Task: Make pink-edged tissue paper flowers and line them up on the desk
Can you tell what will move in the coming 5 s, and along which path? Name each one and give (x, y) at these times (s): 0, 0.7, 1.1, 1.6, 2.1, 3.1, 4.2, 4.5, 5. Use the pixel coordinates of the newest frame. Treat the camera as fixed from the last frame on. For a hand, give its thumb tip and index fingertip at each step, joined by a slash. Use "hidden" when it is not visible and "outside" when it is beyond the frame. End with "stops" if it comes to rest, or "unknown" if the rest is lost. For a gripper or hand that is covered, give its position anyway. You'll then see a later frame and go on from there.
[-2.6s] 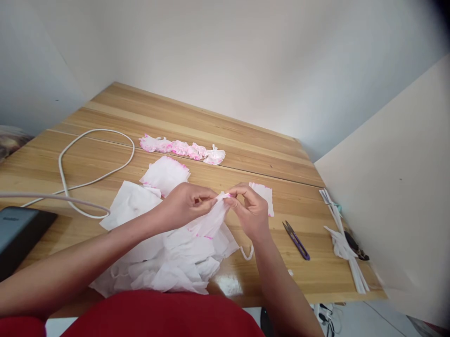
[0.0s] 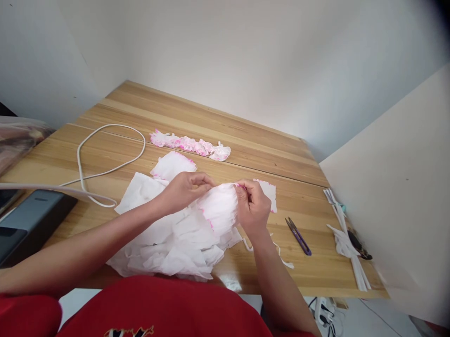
pink-edged white tissue sheet: (219, 207) (221, 208) (216, 205) (231, 183) (219, 183) (215, 185) (216, 185) (228, 189) (219, 179)
left hand: (213, 185)/(214, 187) (213, 195)/(209, 193) (233, 190)/(226, 191) (230, 164)/(228, 173) (212, 166)/(208, 176) (209, 175)/(207, 169) unknown
right hand: (238, 186)/(234, 185) (237, 185)/(233, 184) (231, 177)/(225, 175) (265, 183)/(234, 171) (242, 182)/(233, 190) (246, 181)/(243, 189) (230, 176)/(231, 167) (228, 185)/(221, 157) (233, 178)/(229, 181)

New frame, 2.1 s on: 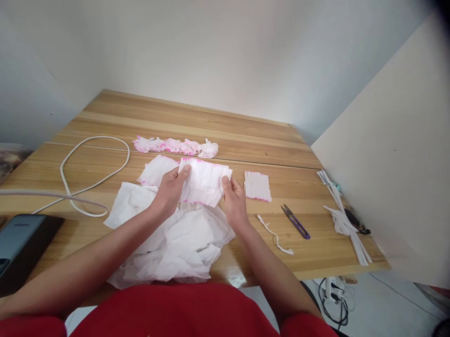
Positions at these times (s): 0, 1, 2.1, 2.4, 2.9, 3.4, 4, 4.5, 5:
pink-edged white tissue sheet: (205, 182) (205, 183) (206, 183) (216, 186) (206, 177) (204, 172) (204, 174) (205, 176) (201, 186)
left hand: (193, 165)/(193, 176) (198, 174)/(196, 169) unknown
right hand: (227, 177)/(221, 186) (235, 175)/(234, 184) (219, 172)/(220, 163) (216, 182)/(205, 155) (220, 174)/(217, 178) (226, 161)/(221, 174) (225, 164)/(221, 176) (220, 168)/(219, 179) (208, 171)/(208, 168)

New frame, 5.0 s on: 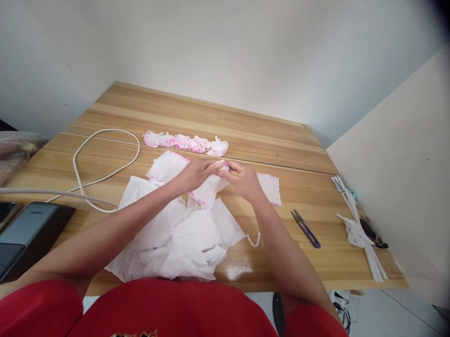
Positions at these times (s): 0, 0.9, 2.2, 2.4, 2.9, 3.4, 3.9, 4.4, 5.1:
pink-edged white tissue sheet: (210, 186) (205, 179) (214, 167) stops
left hand: (223, 166)/(218, 178) (199, 149)/(205, 141) (202, 157)/(208, 155) (196, 152)/(205, 152) (200, 155)/(207, 151) (197, 152)/(204, 151) (198, 152)/(204, 146) (199, 151)/(205, 148) (199, 151)/(203, 157)
right hand: (218, 171)/(217, 168) (229, 163)/(231, 165) (231, 157)/(226, 156) (230, 158)/(225, 152) (229, 158)/(227, 155) (231, 158)/(228, 153) (233, 156)/(231, 152) (232, 155)/(230, 152) (235, 153)/(231, 157)

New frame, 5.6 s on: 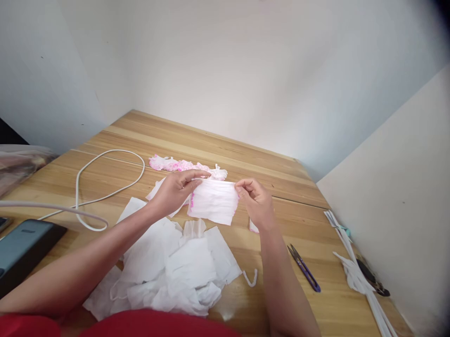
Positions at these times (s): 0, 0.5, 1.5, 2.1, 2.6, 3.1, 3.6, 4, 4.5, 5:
left hand: (201, 180)/(208, 177) (197, 181)/(208, 184) (203, 186)/(206, 185) (200, 184)/(200, 188) (201, 185)/(199, 190) (201, 188)/(200, 192) (202, 188)/(201, 191) (202, 186)/(201, 189) (204, 187)/(203, 188) (209, 200)/(212, 188)
right hand: (237, 187)/(235, 187) (232, 192)/(230, 186) (237, 188)/(234, 188) (235, 189)/(234, 185) (235, 190)/(234, 186) (237, 188)/(235, 190) (237, 188)/(237, 191) (237, 188)/(237, 190) (237, 188)/(231, 186) (226, 193)/(219, 193)

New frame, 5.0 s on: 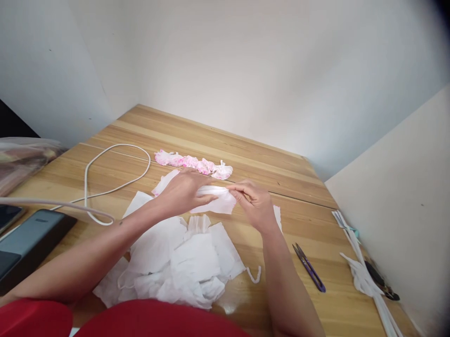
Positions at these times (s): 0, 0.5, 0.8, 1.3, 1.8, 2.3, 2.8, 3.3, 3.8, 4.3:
pink-edged white tissue sheet: (215, 199) (215, 201) (217, 195) (222, 194) (218, 191) (220, 198) (220, 193) (221, 191) stops
left hand: (215, 196)/(218, 184) (211, 191)/(209, 197) (212, 186)/(209, 194) (212, 186)/(211, 192) (211, 182)/(212, 187) (214, 188)/(213, 193) (203, 179)/(208, 182) (201, 181)/(212, 187) (205, 183)/(218, 178) (207, 180)/(211, 182)
right hand: (232, 190)/(225, 189) (231, 191)/(224, 190) (236, 188)/(232, 181) (234, 188)/(232, 189) (236, 189)/(236, 171) (233, 190)/(231, 188) (244, 186)/(242, 188) (241, 190)/(235, 185) (242, 192)/(238, 179) (244, 192)/(240, 178)

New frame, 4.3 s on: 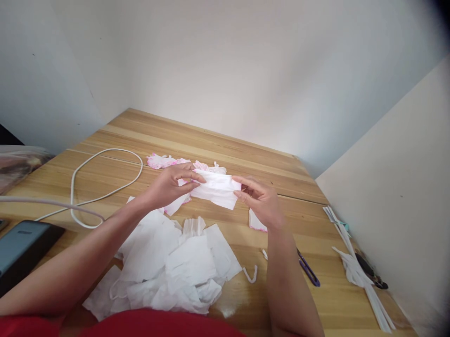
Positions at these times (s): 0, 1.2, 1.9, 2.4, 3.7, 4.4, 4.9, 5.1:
pink-edged white tissue sheet: (215, 189) (214, 188) (215, 189) (216, 190) (216, 186) (200, 208) stops
left hand: (199, 182)/(204, 183) (198, 181)/(202, 181) (198, 181)/(200, 185) (198, 182)/(200, 185) (200, 180)/(202, 177) (202, 182)/(210, 189) (203, 196)/(204, 199) (202, 194)/(205, 197)
right hand: (236, 192)/(232, 179) (236, 190)/(232, 183) (237, 188)/(233, 182) (238, 187)/(234, 183) (239, 184)/(236, 181) (226, 204)/(217, 203) (226, 202)/(215, 201) (226, 200)/(215, 200)

